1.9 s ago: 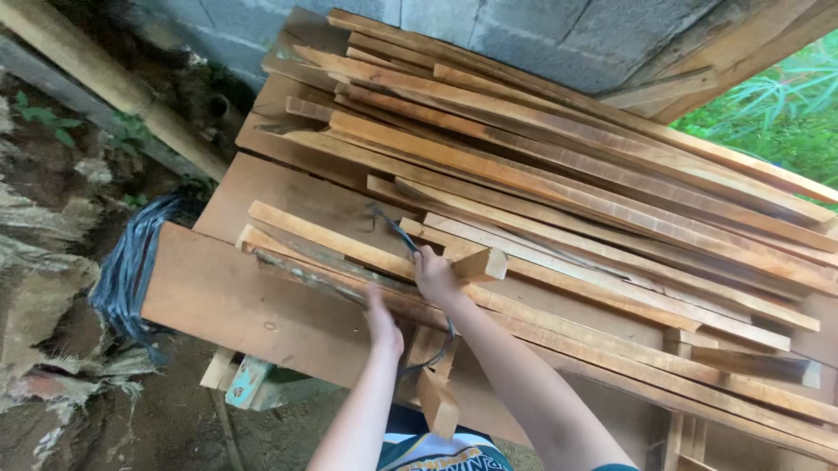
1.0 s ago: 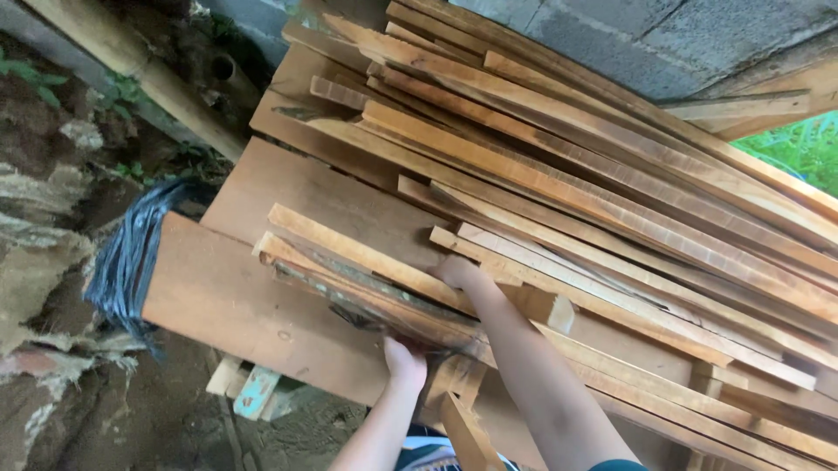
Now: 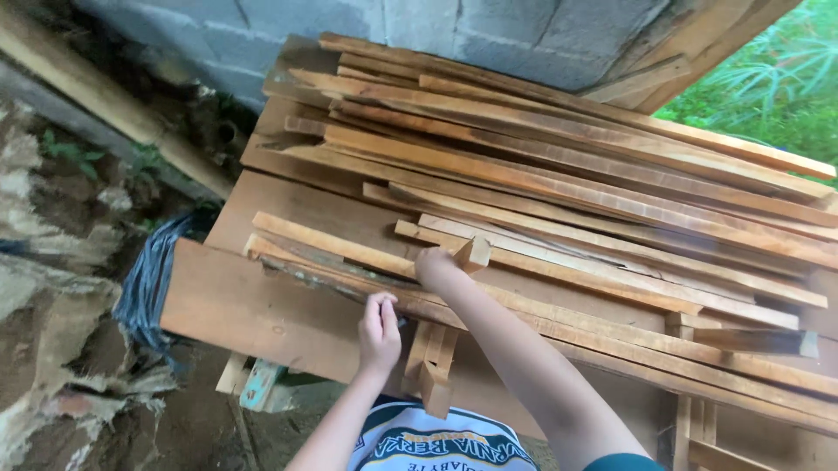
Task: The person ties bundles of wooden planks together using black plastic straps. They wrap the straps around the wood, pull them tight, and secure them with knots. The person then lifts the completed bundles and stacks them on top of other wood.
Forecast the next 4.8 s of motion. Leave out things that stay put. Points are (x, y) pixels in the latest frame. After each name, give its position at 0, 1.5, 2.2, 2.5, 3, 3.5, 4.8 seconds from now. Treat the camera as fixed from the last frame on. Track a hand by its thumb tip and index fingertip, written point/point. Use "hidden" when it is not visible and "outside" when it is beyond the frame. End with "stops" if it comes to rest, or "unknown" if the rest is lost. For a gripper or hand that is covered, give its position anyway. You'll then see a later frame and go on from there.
black plastic strap: (397, 298) (410, 257) (407, 257) (409, 258) stops
left hand: (386, 305)/(396, 304) (423, 208)/(429, 218) (404, 264)/(406, 238) (409, 256)/(407, 254) (405, 265)/(407, 253) (409, 256)/(395, 263) (405, 253)/(403, 254)
right hand: (431, 267)/(432, 268) (403, 261)/(405, 261) (411, 245)/(413, 260) (415, 239)/(416, 252) (416, 241)/(415, 253) (415, 243)/(416, 254) (417, 240)/(423, 249)

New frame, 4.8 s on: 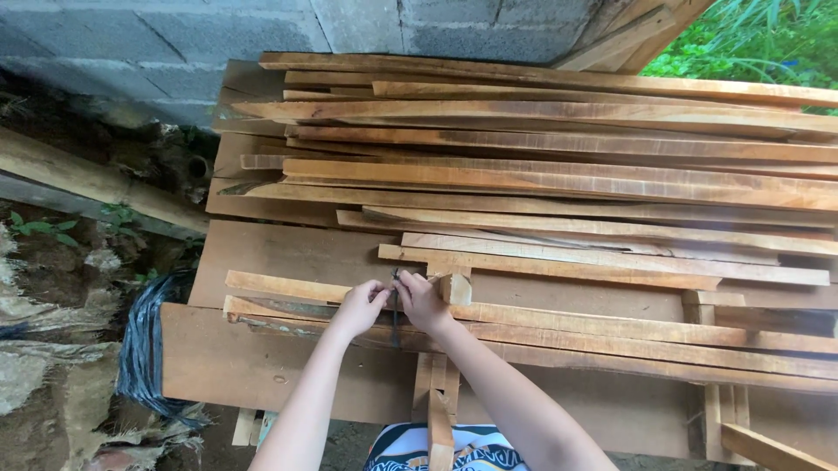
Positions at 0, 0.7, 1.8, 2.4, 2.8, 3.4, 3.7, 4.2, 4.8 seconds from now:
left hand: (386, 295)/(386, 294) (394, 301)/(397, 304) (386, 305)/(382, 309) (392, 290)/(391, 305) (397, 315)/(409, 327) (386, 275)/(398, 285) (395, 310)/(403, 323) (405, 335)/(412, 347) (407, 337)/(411, 355)
right hand: (393, 284)/(402, 292) (394, 270)/(394, 277) (402, 309)/(396, 311) (397, 289)/(389, 289) (409, 272)/(409, 277) (404, 268)/(407, 277) (402, 268)/(419, 279) (398, 284)/(409, 292) (404, 287)/(409, 295)

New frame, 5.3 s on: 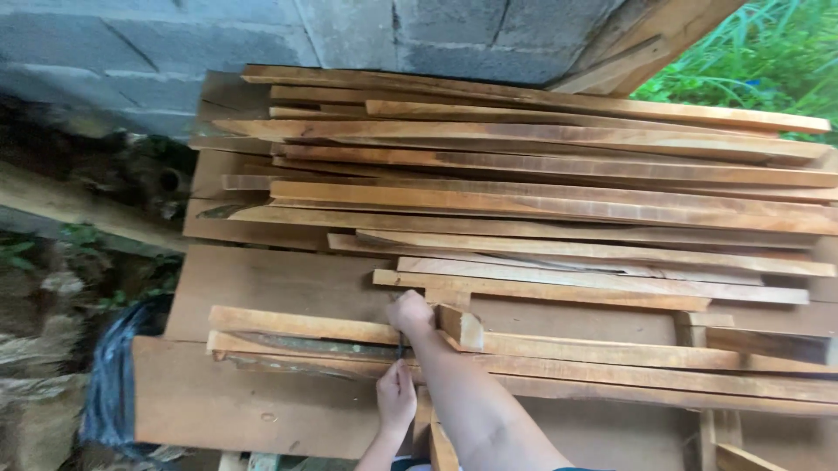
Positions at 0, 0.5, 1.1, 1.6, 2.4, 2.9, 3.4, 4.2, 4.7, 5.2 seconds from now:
left hand: (406, 367)/(413, 381) (403, 364)/(409, 382) (406, 367)/(418, 381) (404, 366)/(412, 387) (404, 366)/(408, 394) (395, 358)/(400, 382) (399, 359)/(410, 377) (375, 288)/(376, 292) (358, 295)/(362, 295) (384, 324)/(383, 334)
right hand: (398, 310)/(400, 318) (397, 303)/(404, 308) (394, 338)/(408, 336) (403, 328)/(400, 334) (394, 329)/(397, 325) (395, 304)/(389, 315) (397, 301)/(401, 304) (378, 324)/(383, 327) (400, 315)/(386, 311) (398, 310)/(384, 307)

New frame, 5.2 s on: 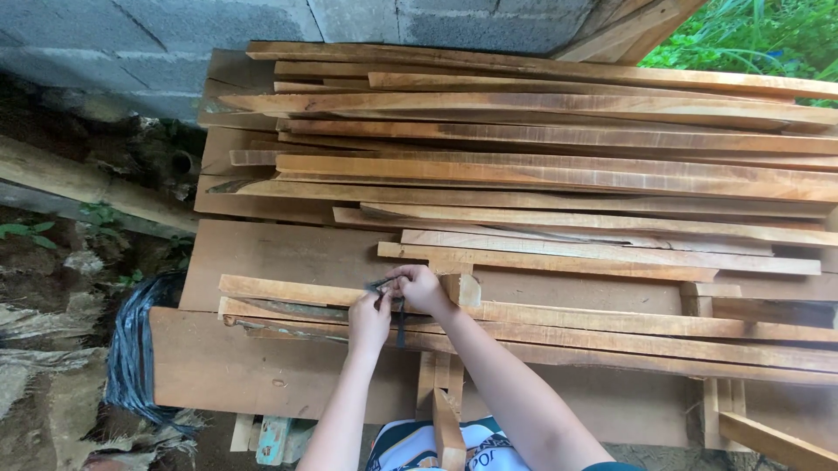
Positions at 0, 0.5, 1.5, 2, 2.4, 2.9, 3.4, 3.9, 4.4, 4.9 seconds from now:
left hand: (387, 290)/(386, 301) (394, 306)/(391, 284) (383, 305)/(385, 302) (390, 295)/(389, 286) (395, 288)/(395, 282) (393, 278)/(392, 277) (396, 281)/(388, 277) (379, 299)/(386, 300) (384, 299)/(385, 303) (400, 319)/(407, 324)
right hand: (401, 278)/(387, 276) (402, 278)/(388, 275) (401, 275)/(386, 271) (400, 274)/(388, 269) (401, 273)/(388, 268) (397, 283)/(388, 262) (397, 268)/(396, 284) (400, 265)/(395, 283) (400, 264)/(392, 277) (392, 258)/(394, 270)

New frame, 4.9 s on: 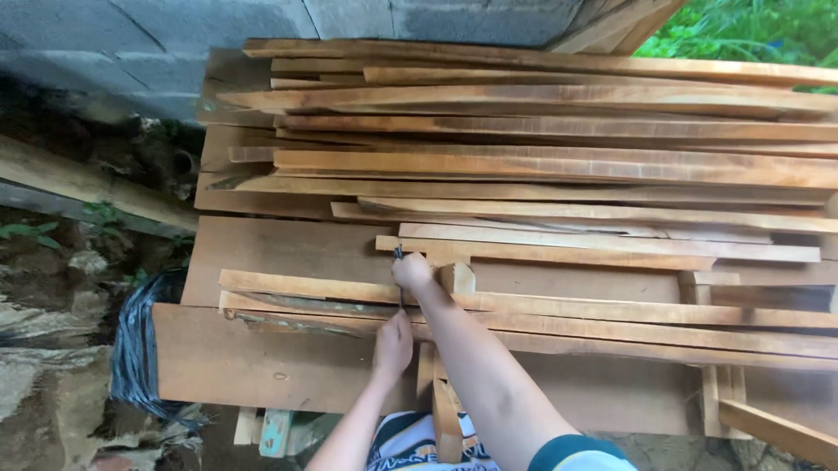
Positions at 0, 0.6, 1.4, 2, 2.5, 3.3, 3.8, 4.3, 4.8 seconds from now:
left hand: (403, 318)/(410, 323) (406, 323)/(408, 344) (402, 324)/(414, 335) (361, 279)/(365, 283) (390, 234)/(393, 236) (383, 288)/(387, 290) (394, 278)/(394, 280) stops
right hand: (396, 259)/(398, 270) (397, 263)/(405, 274) (403, 279)/(409, 286) (391, 277)/(399, 277) (394, 275)/(396, 286) (395, 273)/(393, 283) (398, 271)/(399, 285) (397, 276)/(400, 268) (400, 276)/(396, 278)

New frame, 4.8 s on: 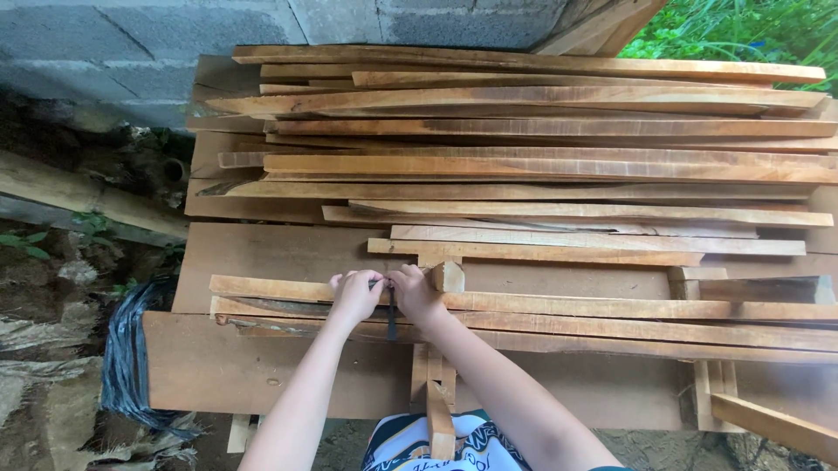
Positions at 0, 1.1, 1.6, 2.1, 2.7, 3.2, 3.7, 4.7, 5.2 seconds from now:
left hand: (383, 283)/(384, 281) (387, 283)/(387, 282) (384, 288)/(385, 288) (379, 282)/(380, 279) (390, 281)/(385, 278) (386, 288)/(390, 289) (358, 338)/(323, 355) (395, 344)/(394, 349) (413, 357)/(400, 317)
right hand: (391, 279)/(387, 282) (390, 290)/(393, 288) (393, 291)/(391, 288) (409, 299)/(400, 293) (388, 263)/(388, 270) (387, 258)/(387, 261) (363, 292)/(400, 298) (441, 363)/(437, 318) (451, 379)/(447, 327)

